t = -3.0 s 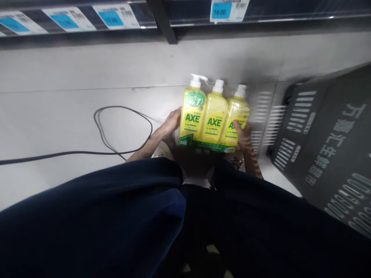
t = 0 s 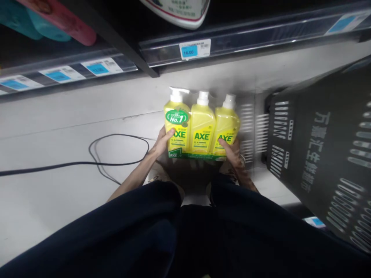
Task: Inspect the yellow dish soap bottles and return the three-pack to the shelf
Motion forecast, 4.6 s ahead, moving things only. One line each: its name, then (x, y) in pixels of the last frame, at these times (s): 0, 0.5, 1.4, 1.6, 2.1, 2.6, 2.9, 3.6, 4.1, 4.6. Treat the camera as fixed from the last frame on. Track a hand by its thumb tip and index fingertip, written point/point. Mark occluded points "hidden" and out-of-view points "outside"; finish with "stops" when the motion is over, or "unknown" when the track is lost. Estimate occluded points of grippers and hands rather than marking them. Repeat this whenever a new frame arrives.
right hand: (218, 139)/(223, 137) (219, 133)/(220, 133) stops

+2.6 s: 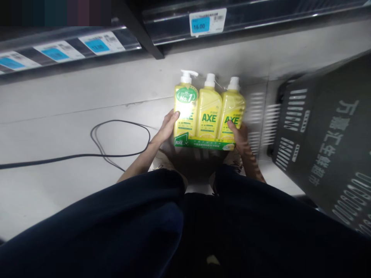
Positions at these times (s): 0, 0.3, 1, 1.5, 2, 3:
left hand: (176, 112)/(183, 113) (176, 112)/(183, 113) (176, 113)/(183, 112) (176, 112)/(183, 113) (176, 112)/(183, 113) (184, 120)/(184, 111)

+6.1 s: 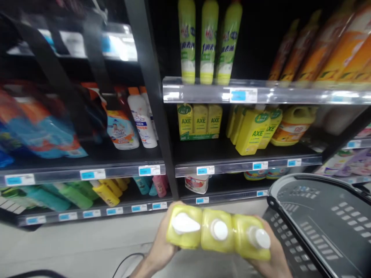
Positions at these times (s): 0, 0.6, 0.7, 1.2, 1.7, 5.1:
three-pack of yellow AXE dish soap bottles: (217, 232) (229, 144) (223, 141) (212, 133) (212, 131) hidden
left hand: (192, 236)/(186, 210) (197, 154)/(196, 131) (196, 149)/(194, 130) (193, 132)/(189, 120) (201, 144)/(179, 126) unknown
right hand: (240, 240)/(250, 213) (245, 158)/(259, 137) (240, 153)/(251, 133) (226, 139)/(236, 126) (217, 143)/(235, 129) unknown

